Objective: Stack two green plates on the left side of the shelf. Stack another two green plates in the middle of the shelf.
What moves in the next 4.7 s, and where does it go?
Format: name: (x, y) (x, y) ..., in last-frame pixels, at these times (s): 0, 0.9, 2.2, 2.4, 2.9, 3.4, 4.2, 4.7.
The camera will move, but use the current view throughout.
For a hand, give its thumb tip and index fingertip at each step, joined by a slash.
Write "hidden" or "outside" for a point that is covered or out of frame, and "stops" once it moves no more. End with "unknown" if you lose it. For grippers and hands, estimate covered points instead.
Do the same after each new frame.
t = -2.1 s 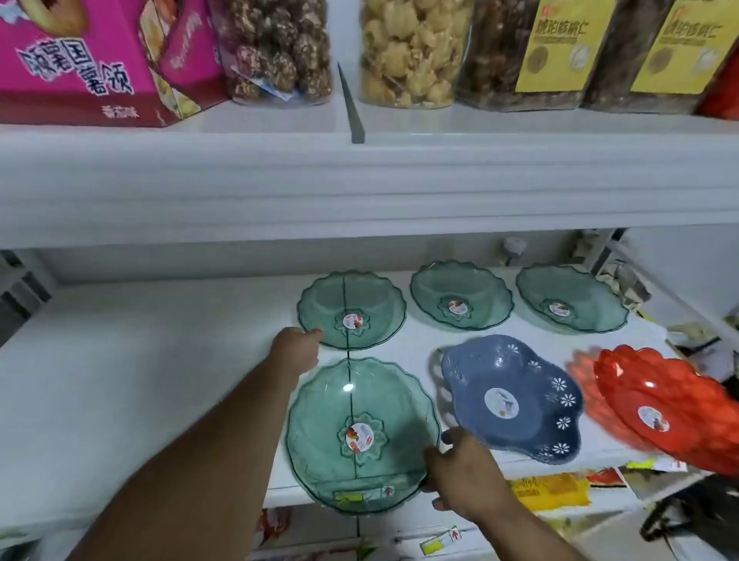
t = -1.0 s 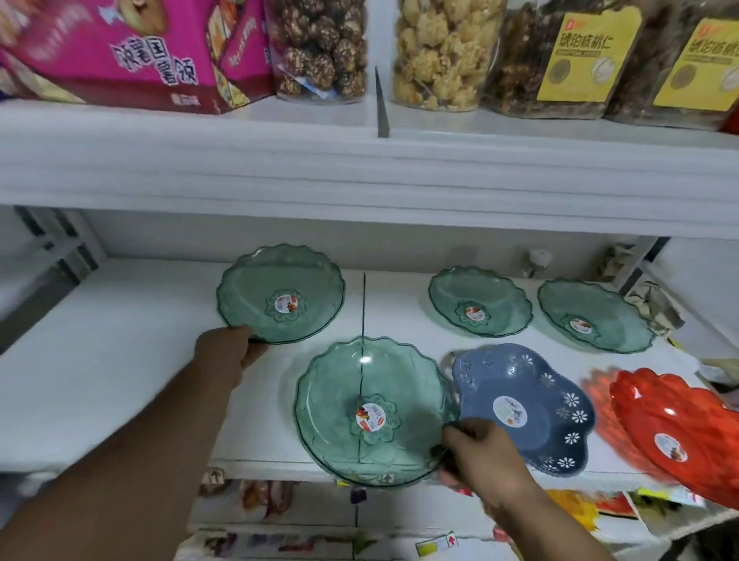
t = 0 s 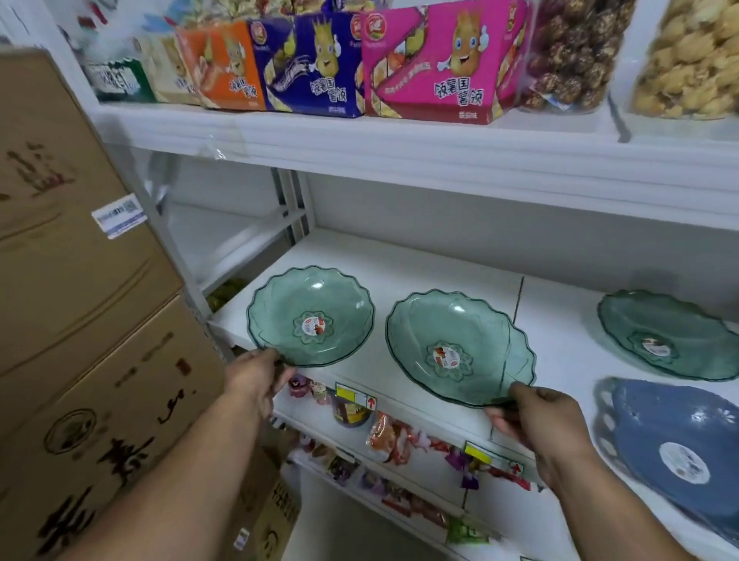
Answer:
translucent green scalloped plate: (311, 316) (317, 285) (327, 253) stops
translucent green scalloped plate: (460, 348) (429, 297) (350, 242) (331, 247) stops
left hand: (280, 351)/(280, 351) (295, 308)/(295, 309) (296, 277)/(296, 274) (297, 278)/(294, 273) (302, 276)/(307, 271) (363, 302)/(358, 279) (500, 377)/(503, 341) (696, 468)/(684, 409)
right hand: (512, 389)/(500, 395) (460, 325)/(451, 328) (363, 255)/(357, 261) (342, 253)/(339, 262) (351, 271)/(346, 269) (382, 295)/(398, 277) (534, 389)/(574, 371) outside

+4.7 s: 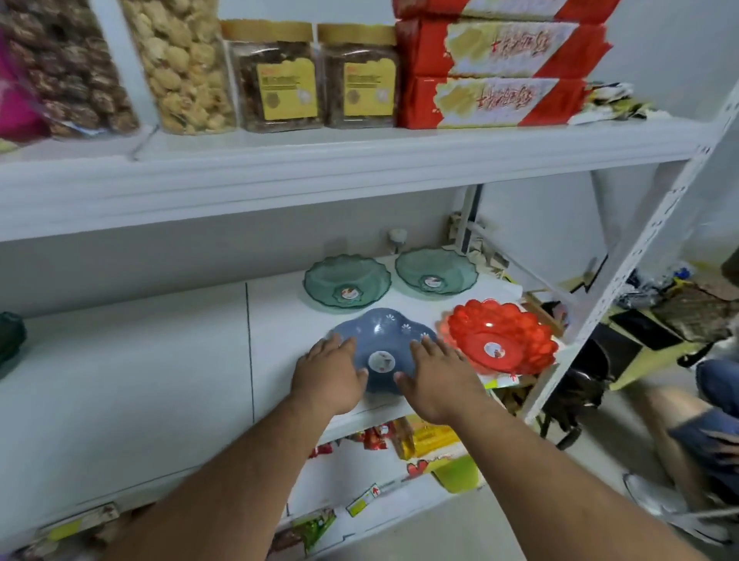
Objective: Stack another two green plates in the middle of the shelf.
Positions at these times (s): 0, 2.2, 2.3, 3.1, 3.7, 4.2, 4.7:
translucent green scalloped plate: (346, 282) hidden (346, 283) (302, 322) (221, 442) (82, 500) (68, 426)
translucent green scalloped plate: (435, 272) (439, 268) (440, 267) (427, 273) (377, 327) (292, 355) (250, 319)
right hand: (399, 367)/(415, 333) (467, 282)/(464, 280) (467, 280)/(464, 278) (466, 292)/(462, 292) (432, 339)/(425, 335) (347, 372)/(344, 369) (296, 337)/(290, 339)

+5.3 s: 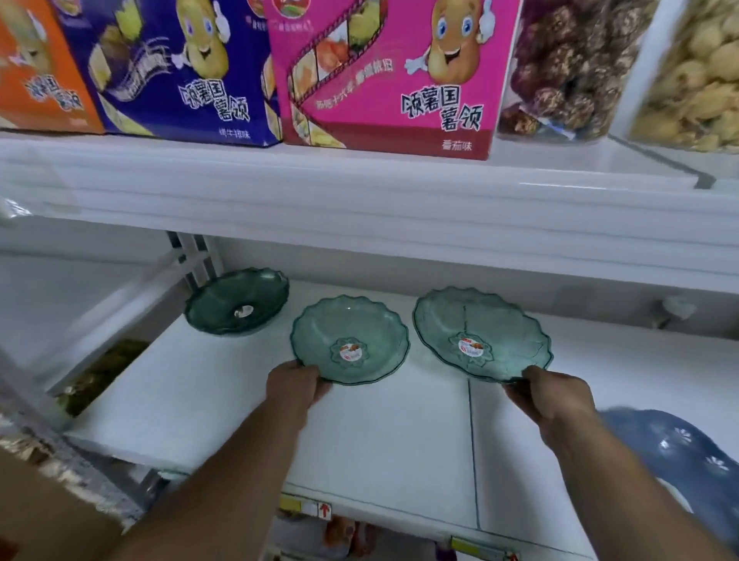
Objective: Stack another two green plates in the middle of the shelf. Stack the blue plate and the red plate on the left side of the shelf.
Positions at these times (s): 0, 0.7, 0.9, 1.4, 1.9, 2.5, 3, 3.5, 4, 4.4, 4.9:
translucent green scalloped plate: (350, 339) (352, 316) (358, 315) stops
translucent green scalloped plate: (482, 334) (420, 307) (392, 301) (360, 306) stops
blue flower-shaped plate: (676, 474) (676, 474) (676, 474) (676, 474) (676, 474) (676, 474) (676, 474) (676, 474) (676, 474) (676, 474) (661, 491)
left hand: (320, 372)/(322, 367) (324, 338)/(329, 336) (321, 340)/(311, 332) (320, 342)/(312, 326) (319, 340)/(311, 326) (394, 379)/(377, 342) (510, 439)/(486, 386) (681, 510)/(642, 439) outside outside outside
right hand: (525, 378)/(518, 376) (445, 342)/(439, 339) (415, 334)/(410, 329) (387, 333)/(386, 329) (398, 338)/(406, 338) (432, 381)/(444, 351) (543, 444)/(555, 400) (718, 528)/(725, 473) outside outside outside

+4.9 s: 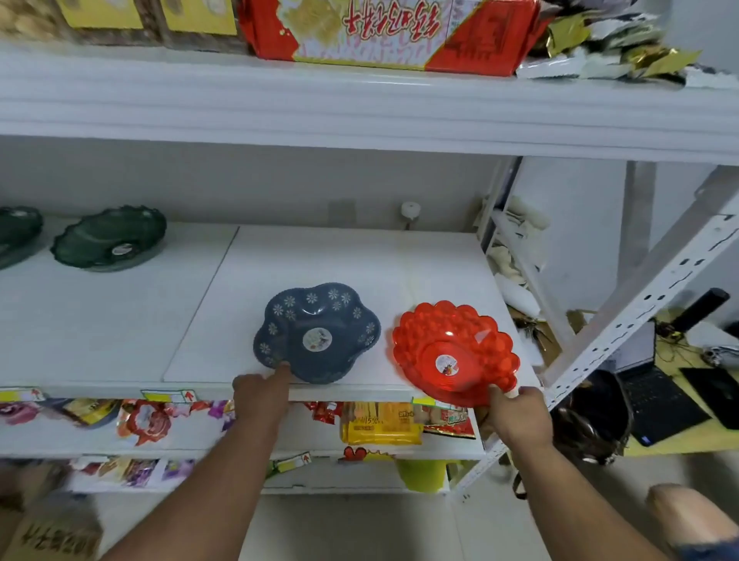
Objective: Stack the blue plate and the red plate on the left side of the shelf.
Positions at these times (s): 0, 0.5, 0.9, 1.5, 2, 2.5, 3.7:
blue flower-shaped plate: (316, 333) (298, 328) (185, 373) outside outside outside outside
red scalloped plate: (454, 354) (450, 347) (359, 342) (188, 359) (115, 325) (73, 315) (30, 324)
left hand: (291, 362)/(273, 384) (286, 369)/(289, 368) (171, 433)/(172, 433) outside outside outside outside
right hand: (487, 385)/(503, 401) (488, 382)/(480, 386) (406, 372)/(399, 382) (222, 383)/(213, 403) (133, 338)/(123, 352) (87, 327)/(78, 333) (32, 346)/(25, 349)

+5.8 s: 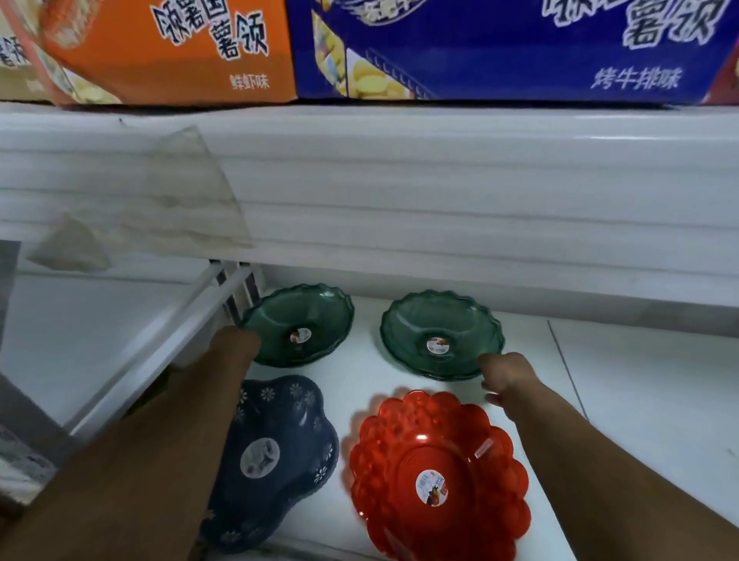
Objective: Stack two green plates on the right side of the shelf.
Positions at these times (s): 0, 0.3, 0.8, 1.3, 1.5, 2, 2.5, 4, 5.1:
translucent green scalloped plate: (298, 327) (298, 326) (296, 325) (301, 318) (311, 318) (435, 325) (615, 388) outside outside
translucent green scalloped plate: (298, 324) (298, 323) (296, 322) (301, 315) (312, 315) (437, 321) (619, 384) outside outside
translucent green scalloped plate: (442, 338) (441, 337) (440, 335) (454, 327) (471, 334) (635, 371) outside outside outside
translucent green scalloped plate: (442, 333) (441, 332) (440, 331) (454, 323) (472, 330) (637, 365) outside outside outside
left hand: (248, 339)/(244, 341) (264, 349)/(260, 347) (267, 347)/(267, 346) (270, 340)/(272, 336) (284, 334)/(285, 333) (417, 355)/(412, 349) (626, 437)/(606, 419) outside outside
right hand: (480, 361)/(483, 365) (479, 369)/(472, 376) (477, 373)/(469, 377) (494, 358)/(489, 363) (520, 358)/(512, 367) outside/(733, 449) outside outside outside

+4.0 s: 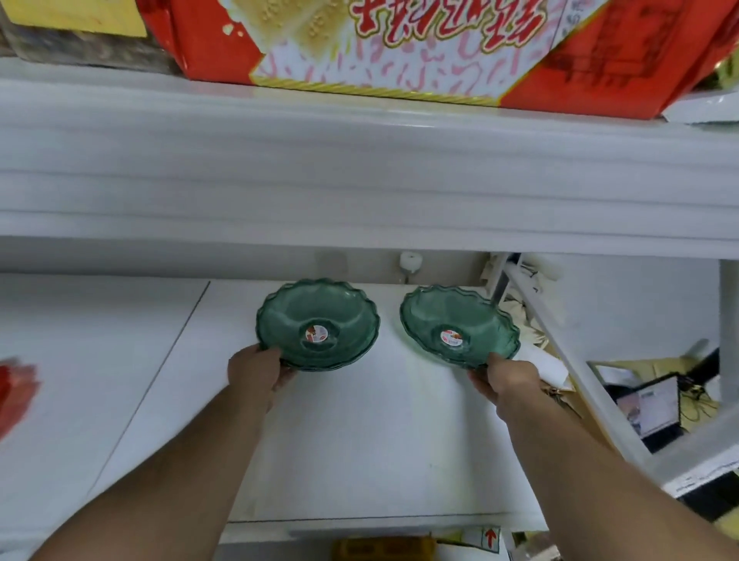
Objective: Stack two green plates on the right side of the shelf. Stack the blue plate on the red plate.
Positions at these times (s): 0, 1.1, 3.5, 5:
translucent green scalloped plate: (318, 323) (318, 307) stops
translucent green scalloped plate: (458, 330) (454, 313) stops
translucent green scalloped plate: (460, 326) (453, 309) stops
red scalloped plate: (10, 396) (10, 396) outside outside
left hand: (288, 351)/(287, 350) (261, 384)/(242, 350) outside outside
right hand: (487, 355)/(482, 360) (354, 375)/(370, 352) outside outside

